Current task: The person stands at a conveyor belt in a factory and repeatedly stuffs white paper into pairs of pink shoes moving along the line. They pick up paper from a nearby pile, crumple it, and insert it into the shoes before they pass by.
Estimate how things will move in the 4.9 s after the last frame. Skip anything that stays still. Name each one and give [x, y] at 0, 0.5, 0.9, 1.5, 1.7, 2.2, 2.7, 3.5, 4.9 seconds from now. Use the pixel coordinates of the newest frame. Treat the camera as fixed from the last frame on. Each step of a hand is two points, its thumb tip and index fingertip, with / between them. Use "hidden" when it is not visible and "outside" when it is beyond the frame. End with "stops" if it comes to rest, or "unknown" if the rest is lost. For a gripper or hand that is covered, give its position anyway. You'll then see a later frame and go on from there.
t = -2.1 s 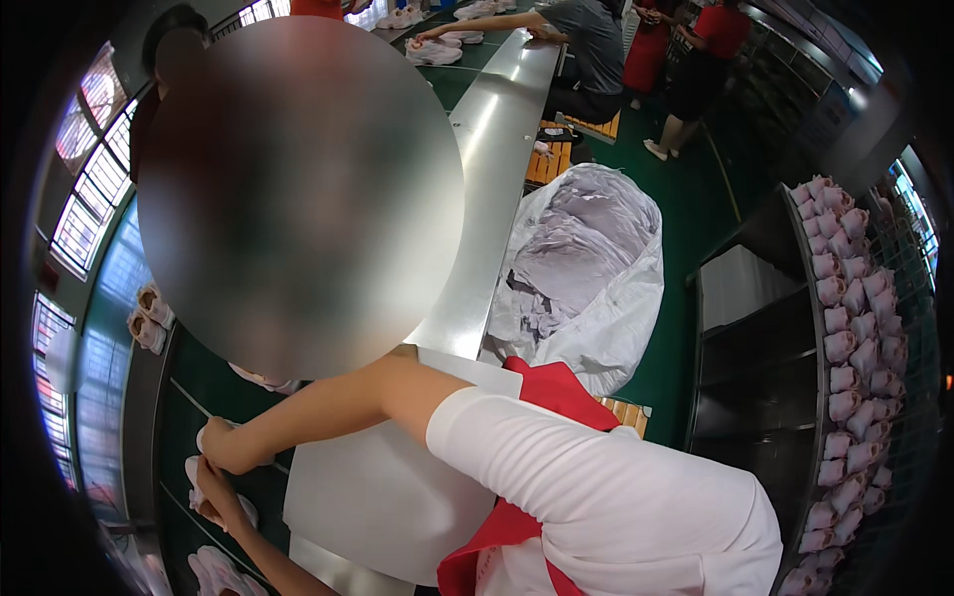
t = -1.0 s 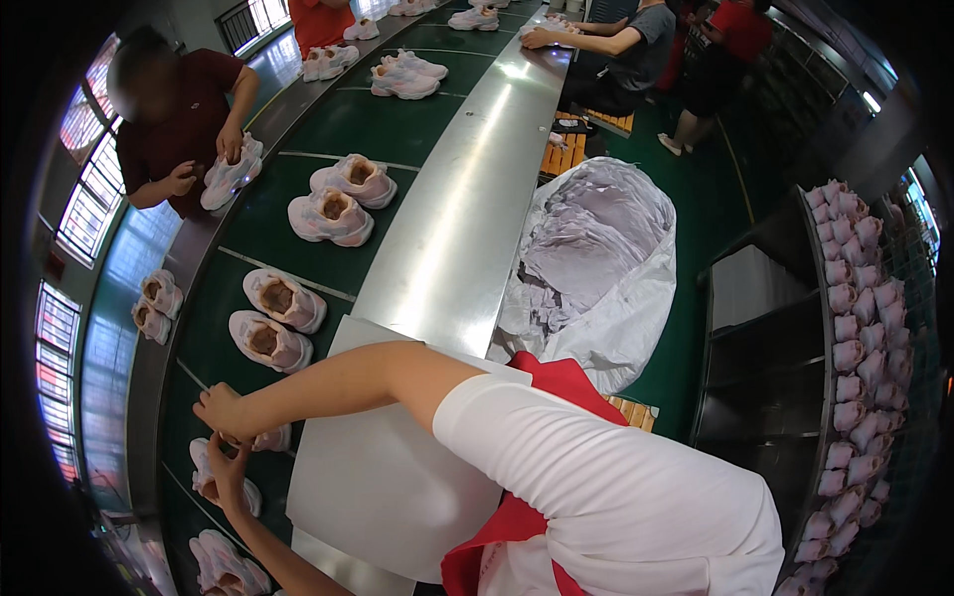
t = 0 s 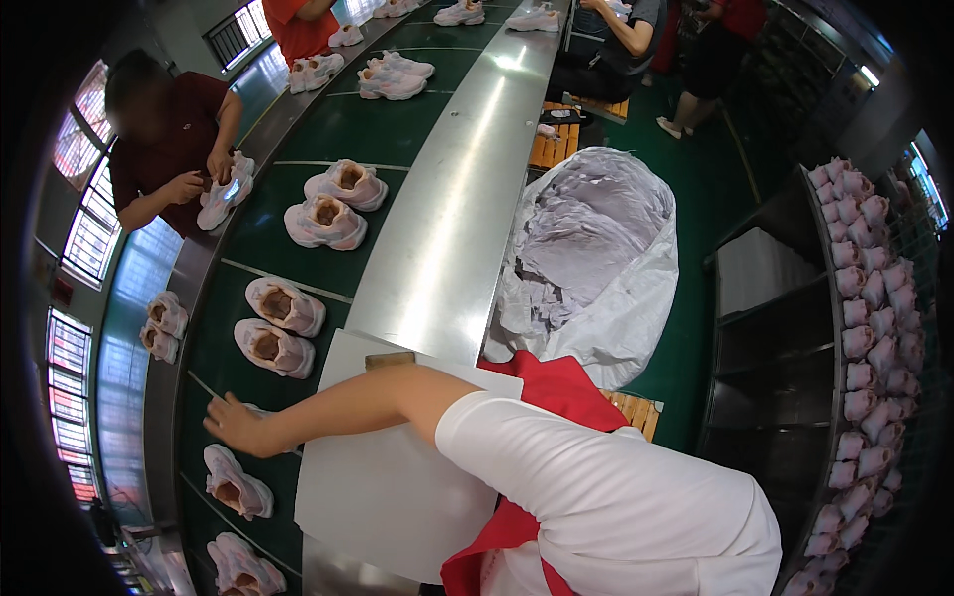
pink sneaker: [237, 481] [237, 481] [237, 481] [237, 481] [243, 464] [256, 457] [256, 446] [240, 444] [240, 444]
pink sneaker: [250, 432] [243, 427] [243, 427] [243, 427] [243, 427] [243, 427] [243, 427] [261, 399] [265, 354]
crumpled white paper wad: hidden [276, 525] [257, 501] [254, 474] [244, 448] hidden hidden hidden hidden
left hand: outside [280, 536]/[280, 523] [258, 498]/[254, 492] [224, 477]/[215, 476] [227, 450]/[220, 444] [225, 434]/[232, 438] [243, 428]/[240, 426] outside [273, 553]/[274, 541]
right hand: [242, 457]/[215, 433] [277, 540]/[264, 524] [295, 507]/[259, 473] [274, 475]/[261, 454] [260, 450]/[250, 427] [254, 451]/[248, 443] [241, 432]/[228, 419] [236, 407]/[213, 405] [312, 535]/[262, 535]

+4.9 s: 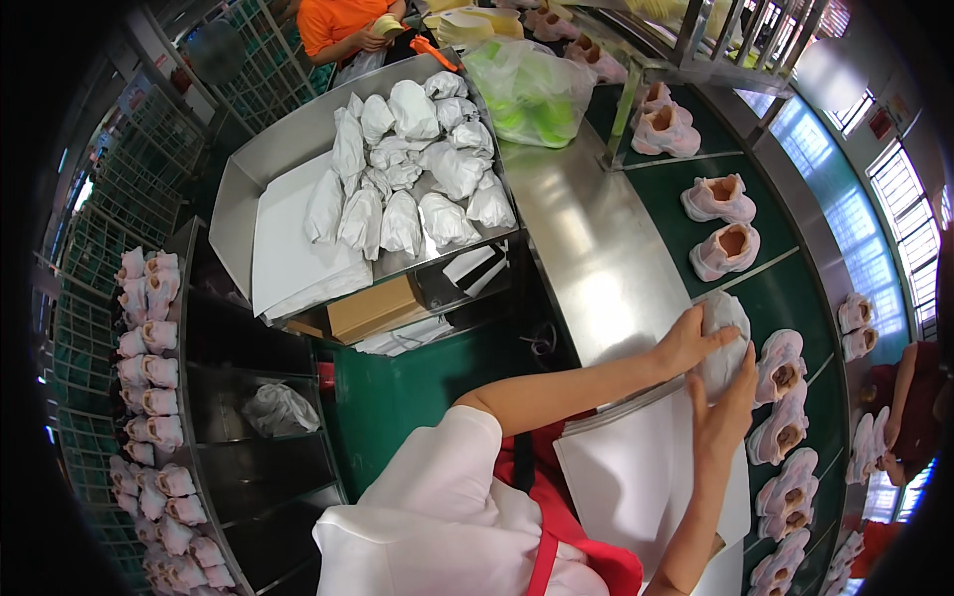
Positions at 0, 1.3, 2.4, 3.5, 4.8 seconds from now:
pink sneaker: [778, 368] [778, 368] [778, 368] [778, 368] [736, 295]
pink sneaker: [780, 425] [780, 425] [727, 315] [740, 319] [784, 469]
crumpled white paper wad: [724, 340] [694, 387] [748, 312] hidden hidden
crumpled white paper wad: hidden [621, 251] [621, 251] [621, 251] [755, 319]
left hand: [735, 330]/[729, 321] [679, 264]/[680, 219] [756, 302]/[753, 295] [737, 302]/[757, 255] [753, 281]/[759, 263]
right hand: [708, 377]/[752, 347] [685, 420]/[718, 395] [740, 326]/[758, 323] [753, 327]/[773, 316] [756, 339]/[770, 343]

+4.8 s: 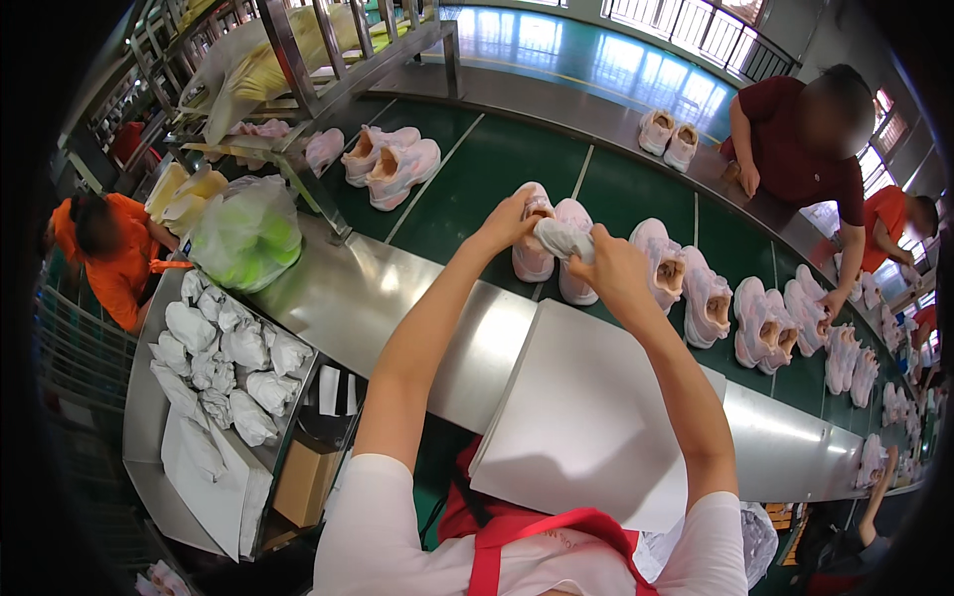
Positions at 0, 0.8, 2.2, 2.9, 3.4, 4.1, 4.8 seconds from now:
pink sneaker: [532, 235] [540, 248] [659, 246] stops
small brown sponge block: hidden hidden [692, 406] [742, 438] stops
white paper sheet: hidden [582, 413] [581, 415] [542, 449] [516, 414] [505, 416] [606, 494]
pale lilac tissue paper: hidden hidden hidden hidden [674, 528] [676, 525] [775, 448]
left hand: [536, 210]/[530, 191] [541, 212]/[542, 201] [657, 425]/[671, 423] [644, 421]/[647, 421] [641, 410]/[634, 408] [630, 405]/[624, 403] [729, 483]/[715, 467]
right hand: [573, 259]/[591, 248] [546, 214]/[550, 198] [685, 421]/[700, 411] [739, 455]/[749, 452] [673, 558]/[681, 562] [669, 554]/[674, 556] [745, 477]/[748, 466]

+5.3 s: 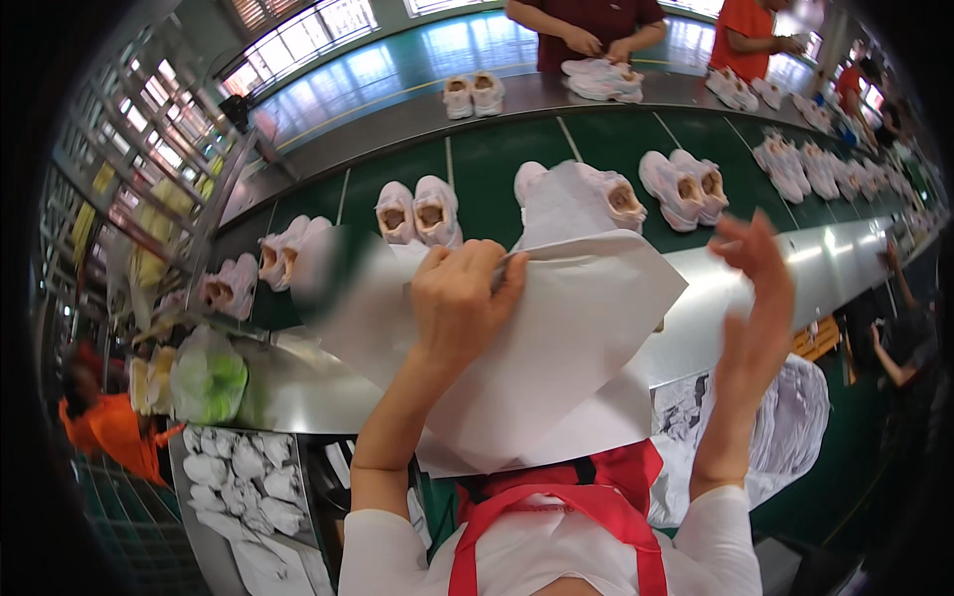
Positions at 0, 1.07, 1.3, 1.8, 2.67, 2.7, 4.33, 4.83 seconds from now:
small brown sponge block: [641, 313] [641, 313] [641, 313] [641, 313] [641, 313] [641, 313] [628, 291] [561, 334]
white paper sheet: [529, 335] [556, 348] [529, 386] [536, 334] [501, 345] [498, 345] [251, 393] [251, 393]
pale lilac tissue paper: [566, 209] [585, 316] [558, 354] [535, 366] hidden hidden hidden hidden
white paper sheet: hidden hidden hidden hidden hidden hidden [503, 370] [513, 391]
left hand: [524, 262]/[506, 266] [473, 289]/[549, 302] [508, 292]/[562, 299] [506, 316]/[545, 301] [490, 285]/[503, 308] [484, 285]/[496, 308] [537, 360]/[546, 351] [523, 350]/[539, 324]
right hand: [687, 304]/[711, 219] [568, 398]/[543, 405] [525, 443]/[508, 449] [527, 350]/[556, 300] [490, 381]/[500, 324] [492, 380]/[502, 324] [620, 302]/[633, 279] [568, 343]/[573, 326]

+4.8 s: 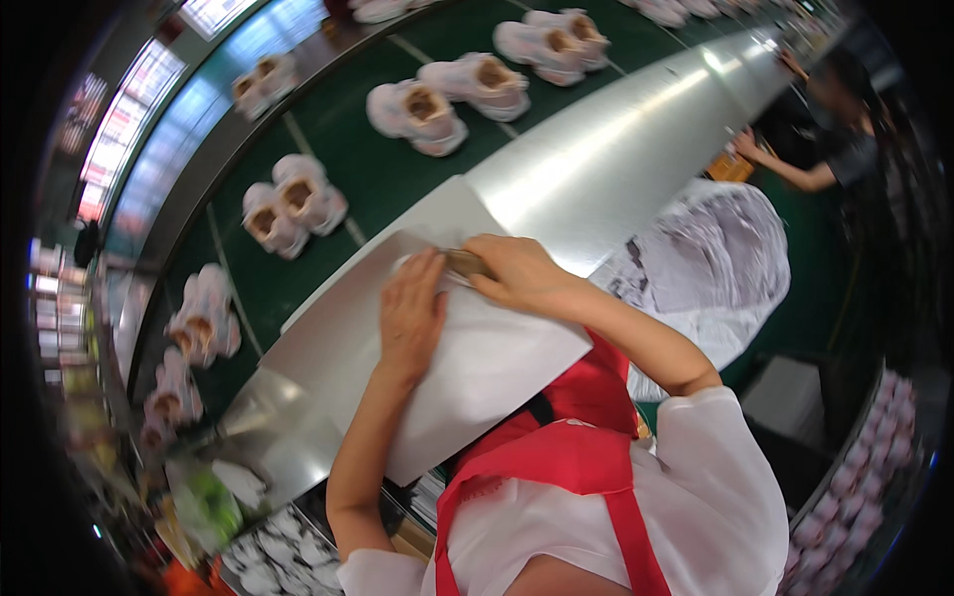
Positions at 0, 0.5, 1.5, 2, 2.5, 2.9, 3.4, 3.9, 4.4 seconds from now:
small brown sponge block: [465, 262] [449, 257] [538, 178] [492, 286] [469, 248] [476, 228] [465, 264] [460, 299] [446, 288]
white paper sheet: [447, 350] [446, 343] [476, 346] [427, 352] [415, 346] [406, 352] [402, 362] [400, 368] [407, 378]
left hand: [436, 299]/[436, 263] [428, 299]/[432, 256] [443, 304]/[447, 263] [457, 352]/[460, 292] [448, 268]/[445, 256] [430, 276]/[438, 259] [430, 323]/[426, 295] [410, 322]/[413, 306] [394, 329]/[395, 332]
right hand: [478, 269]/[474, 248] [471, 266]/[471, 251] [535, 191]/[545, 167] [501, 298]/[496, 270] [474, 262]/[483, 244] [484, 239]/[492, 223] [472, 278]/[477, 258] [462, 312]/[467, 292] [453, 300]/[454, 281]

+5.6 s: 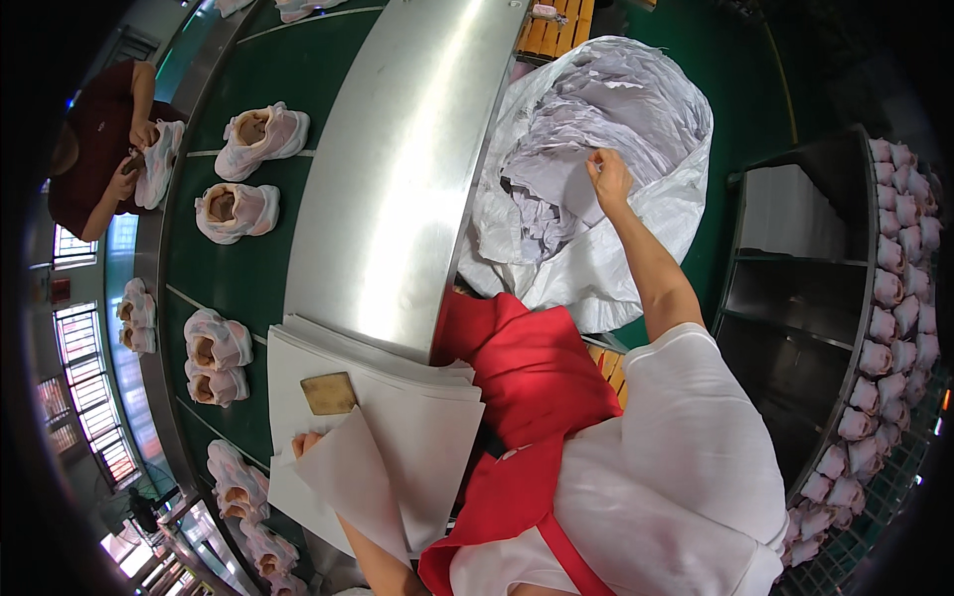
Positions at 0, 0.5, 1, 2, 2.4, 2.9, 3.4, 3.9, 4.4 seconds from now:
white paper sheet: [355, 477] [353, 482] [343, 487] [339, 488] [336, 489] [349, 545] [311, 558] [279, 583] [350, 572]
pale lilac tissue paper: [555, 176] [560, 178] [553, 176] [551, 175] [559, 196] [346, 260] [261, 507] [226, 520] [290, 505]
left hand: [340, 439]/[335, 448] [345, 443]/[341, 441] [338, 444]/[324, 431] [342, 445]/[333, 438] [345, 441]/[341, 447] [369, 515]/[339, 532] [255, 526]/[253, 542] [238, 560]/[226, 573] [264, 572]/[217, 548]
right hand: [589, 164]/[596, 154] [592, 161]/[600, 152] [581, 184]/[587, 171] [587, 197]/[579, 183] [588, 192]/[592, 184] [267, 247]/[285, 222] [202, 531]/[192, 514] [327, 590]/[246, 587] [332, 555]/[270, 505]

